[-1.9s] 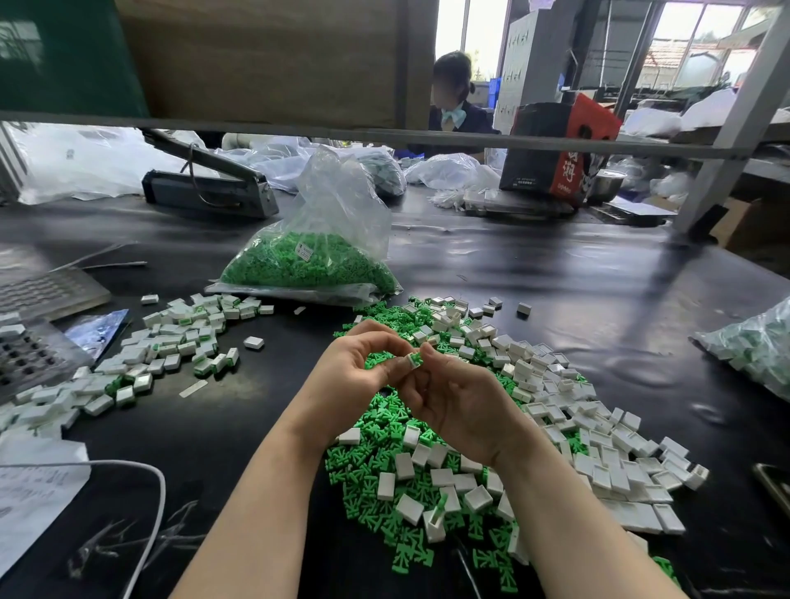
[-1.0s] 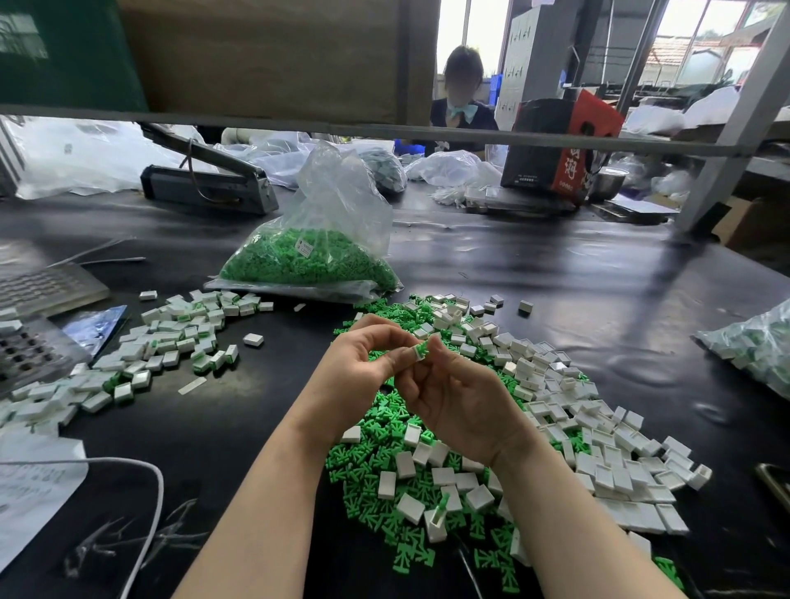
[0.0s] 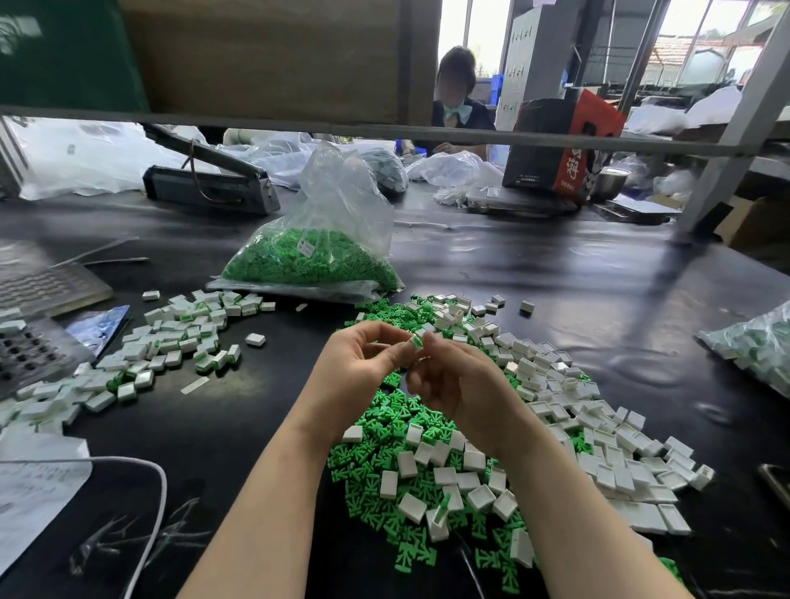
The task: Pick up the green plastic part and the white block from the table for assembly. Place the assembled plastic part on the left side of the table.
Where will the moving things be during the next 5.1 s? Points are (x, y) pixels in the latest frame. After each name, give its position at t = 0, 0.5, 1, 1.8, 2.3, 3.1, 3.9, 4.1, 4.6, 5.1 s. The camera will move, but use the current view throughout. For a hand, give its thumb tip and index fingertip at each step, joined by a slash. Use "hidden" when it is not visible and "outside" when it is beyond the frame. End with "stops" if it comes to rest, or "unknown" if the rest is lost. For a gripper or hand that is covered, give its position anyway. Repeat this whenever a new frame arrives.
white plastic block: (415, 340) (416, 351) (326, 342) (256, 338) stops
white plastic block: hidden hidden hidden (457, 361) (411, 344) (387, 335) (408, 329) (409, 329) (419, 336) (416, 335)
green plastic clip: hidden hidden hidden hidden hidden hidden (418, 335) (435, 323) (430, 331) (422, 332)
left hand: (413, 344)/(412, 344) (414, 354)/(416, 351) (324, 340)/(325, 345) (284, 326)/(296, 321) (422, 345)/(423, 341) (397, 338)/(390, 329) (409, 329)/(407, 329) (412, 330)/(409, 328) (425, 336)/(419, 336) (416, 337)/(414, 338)
right hand: (421, 335)/(401, 357) (416, 352)/(417, 357) (465, 348)/(464, 353) (470, 367)/(456, 361) (413, 357)/(422, 308) (423, 386)/(423, 381) (432, 331)/(427, 313) (439, 327)/(438, 318) (434, 322)/(437, 319) (428, 329)/(429, 331)

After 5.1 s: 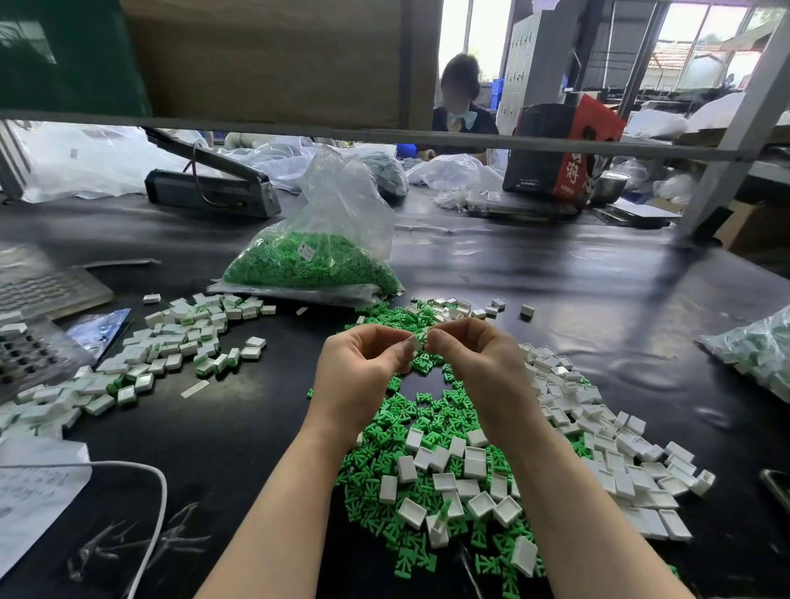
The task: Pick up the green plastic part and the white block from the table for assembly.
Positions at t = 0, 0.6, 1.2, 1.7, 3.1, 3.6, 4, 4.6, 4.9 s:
white plastic block: (416, 340) (420, 357) (417, 370) (417, 368) (420, 342) (413, 347) hidden hidden hidden
green plastic clip: (422, 336) (424, 357) (421, 369) (420, 365) (423, 346) hidden hidden hidden hidden
left hand: (416, 342)/(414, 342) (415, 362)/(418, 359) (411, 375)/(417, 377) (412, 371)/(419, 370) (414, 347)/(420, 344) (412, 354)/(418, 349) (414, 357)/(421, 358) stops
right hand: (428, 333)/(429, 335) (424, 362)/(431, 386) (419, 379)/(431, 402) (417, 372)/(425, 400) (425, 329)/(391, 359) (412, 343)/(390, 368) (411, 341)/(390, 361) (414, 345)/(385, 352) (413, 345)/(383, 351)

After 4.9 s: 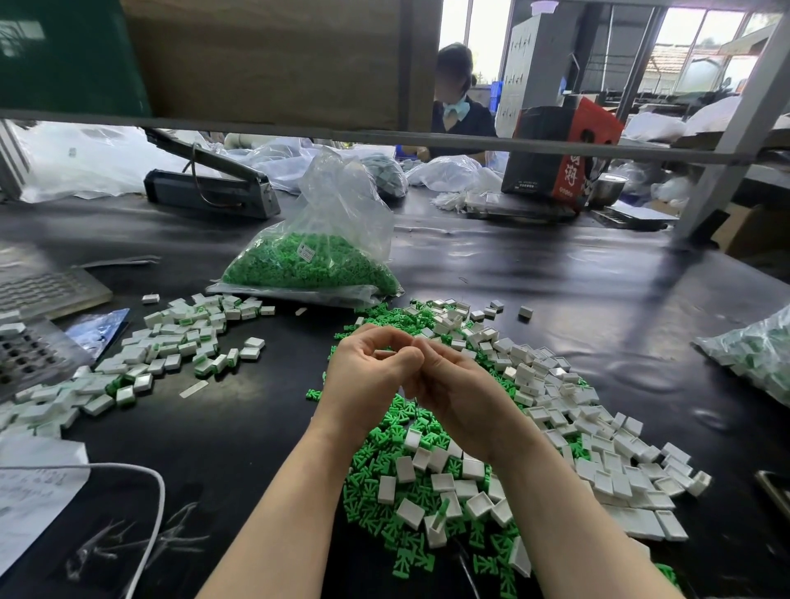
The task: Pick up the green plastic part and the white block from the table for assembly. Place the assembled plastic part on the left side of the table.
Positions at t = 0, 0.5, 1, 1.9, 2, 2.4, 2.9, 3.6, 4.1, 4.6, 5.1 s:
white plastic block: hidden hidden hidden (462, 379) (462, 379) (436, 362) (418, 343) (422, 347) (415, 341) (424, 338) (429, 339)
left hand: (416, 357)/(420, 358) (393, 338)/(399, 342) (250, 363)/(262, 346) (363, 342)/(377, 340) (384, 351)/(396, 350) (404, 366)/(407, 358) (415, 351)/(414, 342) (425, 351)/(421, 350) (415, 345)/(414, 342) (423, 344)/(423, 341) (428, 346)/(430, 342)
right hand: (413, 346)/(383, 352) (430, 328)/(402, 376) (484, 366)/(466, 336) (462, 372)/(453, 367) (461, 373)/(450, 366) (431, 360)/(438, 342) (422, 351)/(424, 327) (431, 340)/(431, 339) (422, 338)/(425, 339) (431, 329)/(420, 349) (438, 323)/(399, 351)

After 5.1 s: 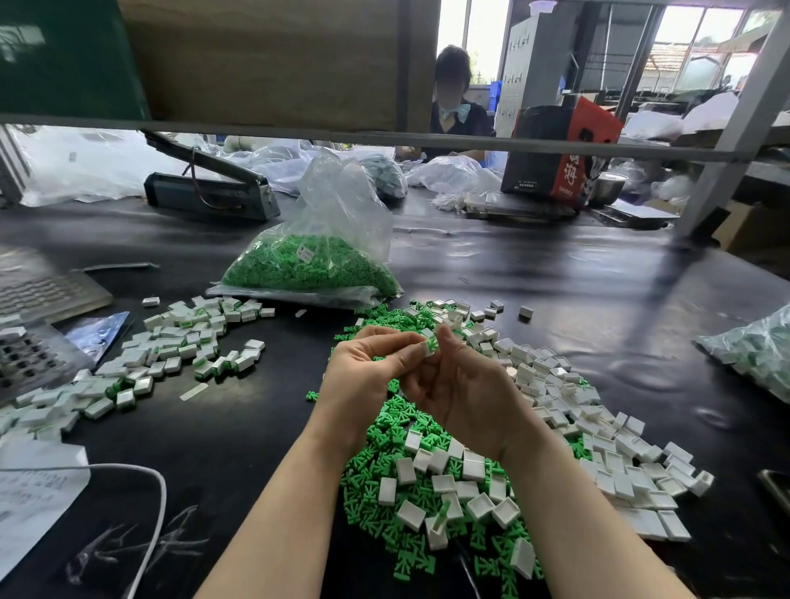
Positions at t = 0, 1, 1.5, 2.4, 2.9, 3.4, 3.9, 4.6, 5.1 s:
white plastic block: (428, 340) (426, 339) (421, 339) (404, 338) (395, 349) hidden hidden (253, 344) (253, 344)
green plastic clip: (432, 345) (430, 343) (426, 342) (410, 337) hidden hidden hidden hidden hidden
white plastic block: hidden hidden hidden hidden hidden hidden hidden (497, 370) (421, 353)
left hand: (427, 347)/(429, 343) (421, 348)/(425, 348) (423, 346)/(426, 347) (410, 337)/(406, 334) (397, 347)/(395, 345) (257, 359)/(262, 353) (274, 333)/(278, 325) (384, 347)/(389, 339) (433, 358)/(426, 342)
right hand: (437, 324)/(398, 352) (431, 319)/(394, 354) (427, 326)/(398, 358) (415, 343)/(413, 344) (417, 349)/(416, 352) (497, 366)/(493, 353) (519, 387)/(507, 357) (509, 383)/(501, 370) (418, 355)/(425, 343)

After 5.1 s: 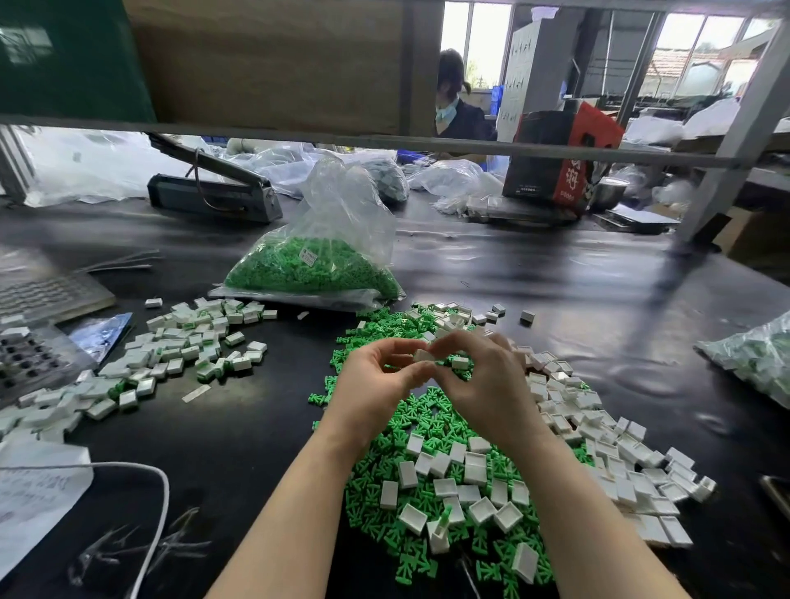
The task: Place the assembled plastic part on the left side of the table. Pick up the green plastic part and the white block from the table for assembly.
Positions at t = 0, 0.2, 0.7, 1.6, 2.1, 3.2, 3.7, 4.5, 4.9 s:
white plastic block: (423, 357) (405, 348) (396, 338) (409, 342) (412, 340) (414, 368) (413, 374) (414, 367) (408, 358)
green plastic clip: hidden hidden hidden (425, 340) (421, 338) (420, 368) (419, 373) (421, 368) (422, 362)
left hand: (436, 361)/(429, 346) (418, 350)/(414, 334) (404, 346)/(403, 326) (407, 343)/(412, 334) (410, 342)/(414, 334) (412, 366)/(413, 377) (412, 372)/(411, 383) (415, 365)/(414, 380) (410, 353)/(404, 374)
right hand: (420, 359)/(427, 346) (423, 379)/(421, 353) (418, 405)/(409, 389) (430, 339)/(433, 328) (424, 341)/(433, 333) (425, 366)/(425, 382) (421, 370)/(429, 397) (424, 366)/(419, 392) (426, 361)/(422, 372)

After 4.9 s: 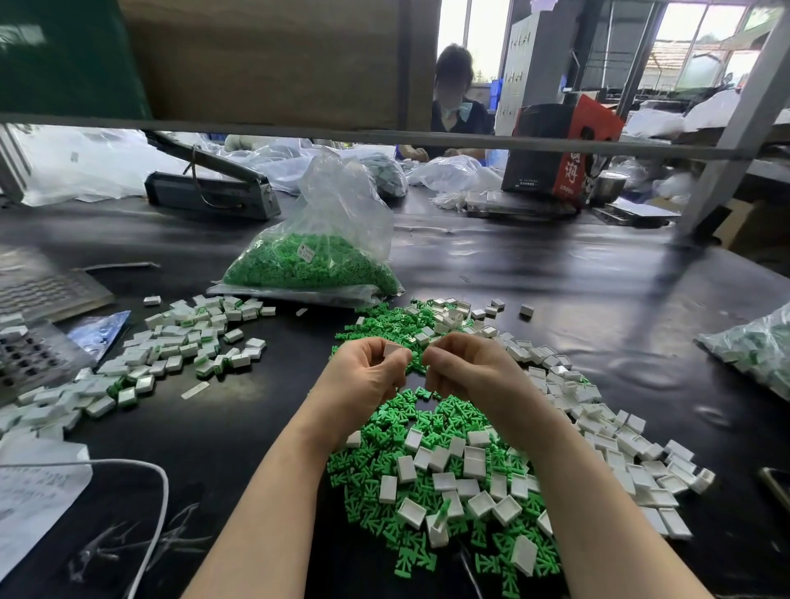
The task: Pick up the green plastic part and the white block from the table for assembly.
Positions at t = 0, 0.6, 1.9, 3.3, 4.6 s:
white plastic block: (406, 353) (384, 346) (370, 344) (401, 353) (411, 342)
green plastic clip: (421, 357) hidden (358, 548) stops
green plastic clip: hidden hidden hidden (451, 392) (435, 339)
left hand: (409, 348)/(403, 369) (397, 346)/(395, 353) (375, 339)/(379, 344) (405, 351)/(404, 354) (410, 343)/(412, 343)
right hand: (424, 356)/(421, 367) (425, 380)/(425, 383) (427, 378)/(419, 378) (446, 383)/(444, 379) (440, 332)/(436, 329)

